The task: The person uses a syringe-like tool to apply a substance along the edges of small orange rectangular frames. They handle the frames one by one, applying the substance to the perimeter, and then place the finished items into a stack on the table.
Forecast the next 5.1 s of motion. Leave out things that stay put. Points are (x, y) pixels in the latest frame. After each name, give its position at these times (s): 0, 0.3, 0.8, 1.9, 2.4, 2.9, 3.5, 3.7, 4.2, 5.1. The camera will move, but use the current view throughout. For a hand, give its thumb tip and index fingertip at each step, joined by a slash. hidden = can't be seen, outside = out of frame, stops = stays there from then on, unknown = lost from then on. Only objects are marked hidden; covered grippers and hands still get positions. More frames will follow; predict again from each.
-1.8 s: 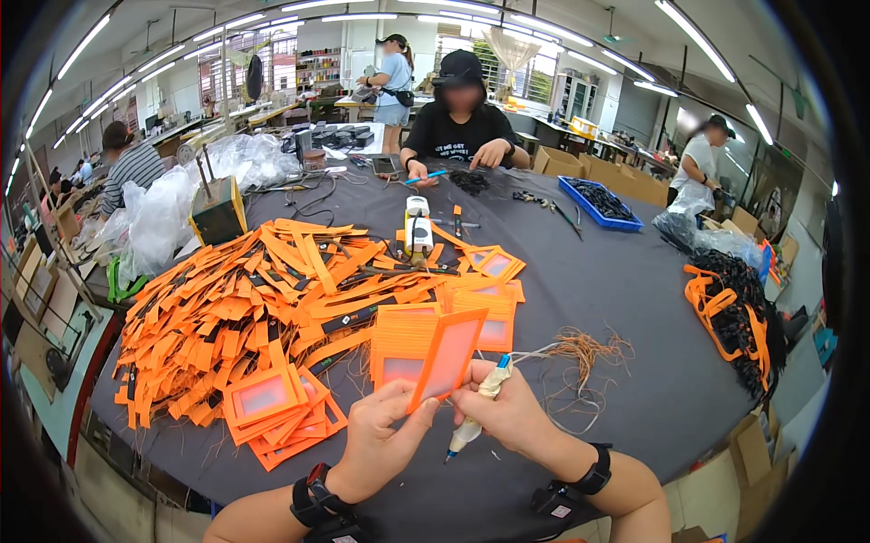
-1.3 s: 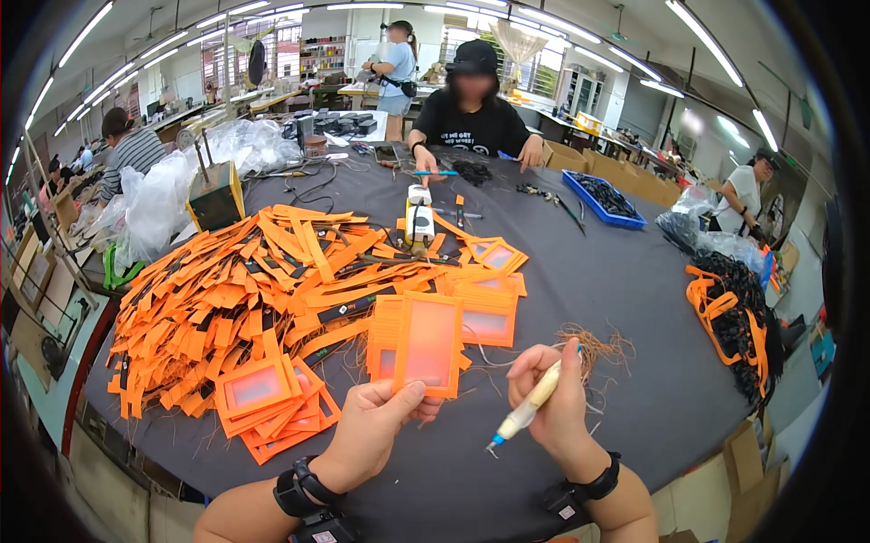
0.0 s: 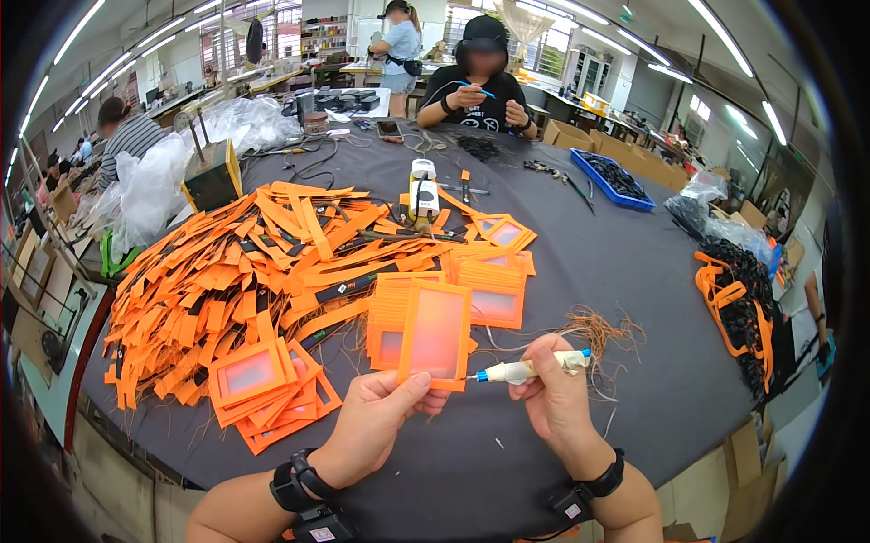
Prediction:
tape-wrapped blue pen tool: (531, 368) (533, 368) (506, 387) (568, 355) (560, 394) (524, 416) (521, 417) (521, 417) (561, 381) (569, 377)
orange frame with clear window: (435, 335) (436, 334) (458, 360) (429, 446) (413, 446) (419, 448) (419, 449) (418, 450) (420, 439) (247, 373)
left hand: (422, 376)/(442, 377) (423, 375)/(442, 378) (428, 380)/(457, 395) (450, 423)/(448, 404) (457, 414)/(447, 413) (455, 411)/(449, 413) (455, 409)/(448, 411) (455, 408)/(449, 412) (366, 430)/(360, 392) (223, 372)/(224, 346)
right hand: (539, 347)/(536, 356) (548, 345)/(538, 353) (490, 392)/(494, 382) (560, 337)/(544, 344) (524, 388)/(523, 396) (481, 419)/(487, 416) (478, 422)/(485, 416) (480, 419)/(486, 414) (539, 368)/(534, 380) (555, 358)/(549, 372)

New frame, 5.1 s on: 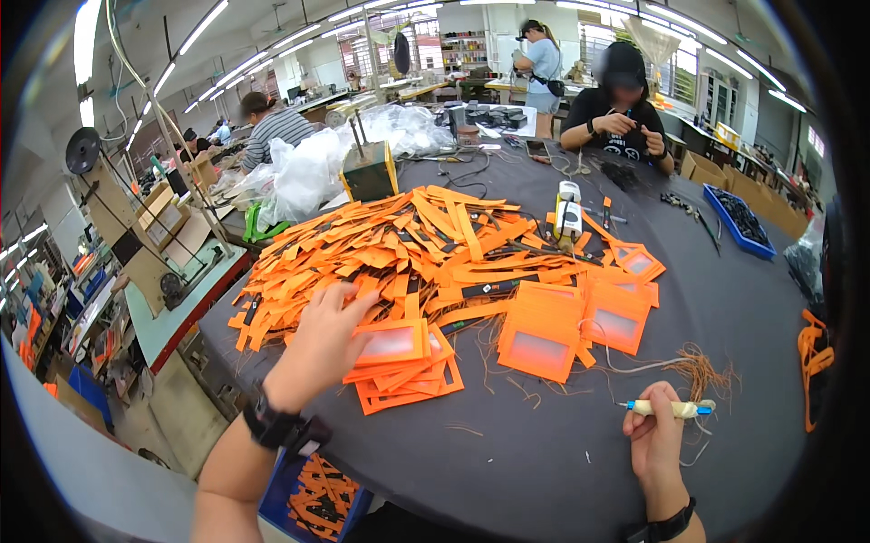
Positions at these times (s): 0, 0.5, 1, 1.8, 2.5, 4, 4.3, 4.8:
tape-wrapped blue pen tool: (667, 409) (664, 419) (656, 423) (654, 414) (663, 413) (644, 424) (615, 409) (602, 427)
orange frame with clear window: (538, 352) (538, 352) (538, 352) (538, 352) (538, 352) (538, 352) (538, 352) (565, 447)
left hand: (370, 333)/(378, 312) (302, 499)/(298, 500) (355, 459)/(350, 462) (393, 430)/(386, 435) (364, 517)/(363, 512) (505, 426)/(516, 415) (521, 433)/(527, 426) (507, 478)/(528, 453)
right hand: (661, 387)/(652, 400) (645, 401)/(638, 410) (633, 407)/(624, 412) (631, 395)/(621, 406) (648, 397)/(641, 405) (612, 411)/(614, 417) (583, 397)/(584, 406) (569, 421)/(572, 421)

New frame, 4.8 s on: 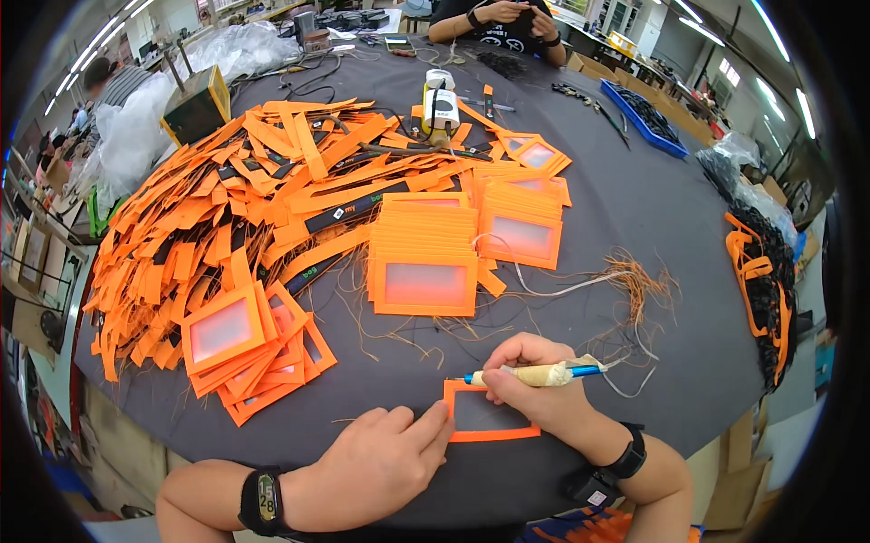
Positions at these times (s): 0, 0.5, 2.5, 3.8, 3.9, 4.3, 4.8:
tape-wrapped blue pen tool: (533, 376) (531, 379) (532, 379) (624, 360) (626, 359) (634, 356) (577, 357)
orange frame with clear window: (491, 410) (490, 409) (490, 410) (486, 393) (486, 391) (447, 305) (465, 322)
left hand: (431, 461)/(445, 426) (432, 457)/(438, 421) (434, 464)/(445, 425) (476, 434)/(469, 370) (479, 426)/(470, 365) (453, 316)/(461, 297) (461, 338)/(465, 323)
right hand: (486, 377)/(490, 373) (483, 381)/(489, 377) (483, 380)/(490, 376) (602, 344)/(598, 354) (606, 341)/(601, 351) (609, 344)/(591, 339) (548, 344)/(545, 348)

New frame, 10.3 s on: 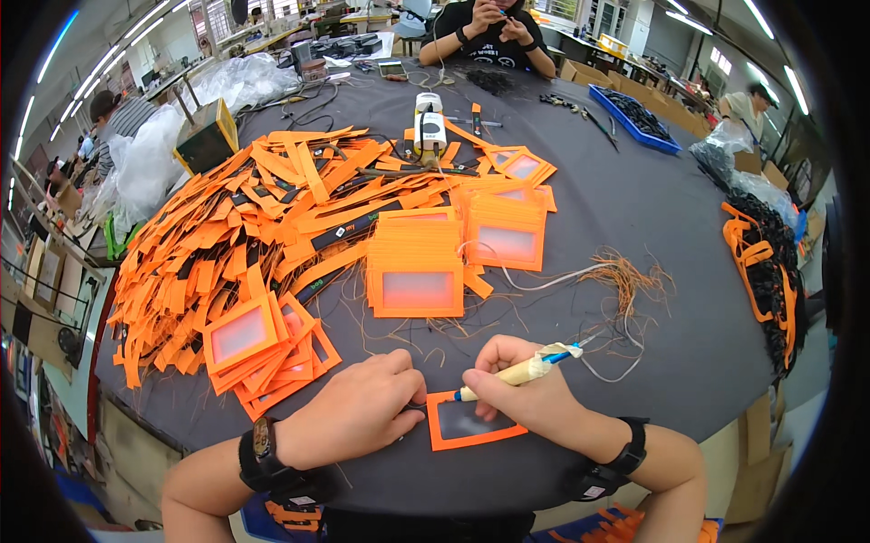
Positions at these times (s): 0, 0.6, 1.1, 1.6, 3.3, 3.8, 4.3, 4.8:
tape-wrapped blue pen tool: (519, 373) (514, 386) (509, 389) (509, 390) (620, 304) (602, 308) (622, 304) (645, 312)
orange frame with clear window: (476, 417) (475, 421) (473, 420) (473, 420) (238, 326) stops
right hand: (465, 377)/(479, 382) (467, 386)/(476, 389) (460, 392)/(471, 392) (460, 391)/(471, 392) (606, 280)/(598, 292) (583, 282)/(573, 300) (609, 279)/(598, 293) (637, 280)/(624, 304)

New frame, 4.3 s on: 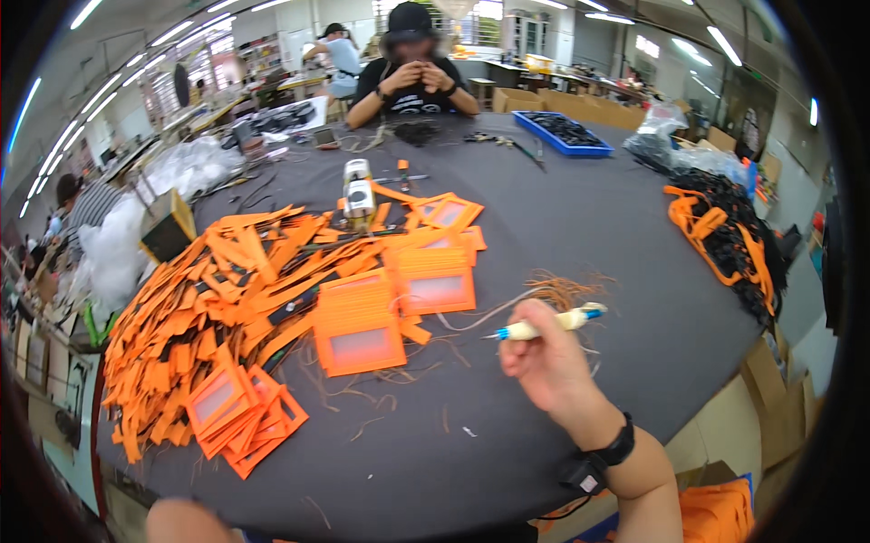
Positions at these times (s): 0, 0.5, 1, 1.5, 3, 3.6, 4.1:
tape-wrapped blue pen tool: (548, 323) (570, 325) (568, 325) (549, 351) (462, 408) (459, 409) (478, 383)
orange frame with clear window: (362, 348) (366, 345) (361, 326) (429, 390) (428, 432) stops
right hand: (530, 304)/(523, 318) (554, 298)/(548, 323) (555, 296)/(549, 319) (525, 332)/(524, 348) (421, 412)/(432, 411) (419, 415)/(428, 412) (444, 379)/(447, 387)

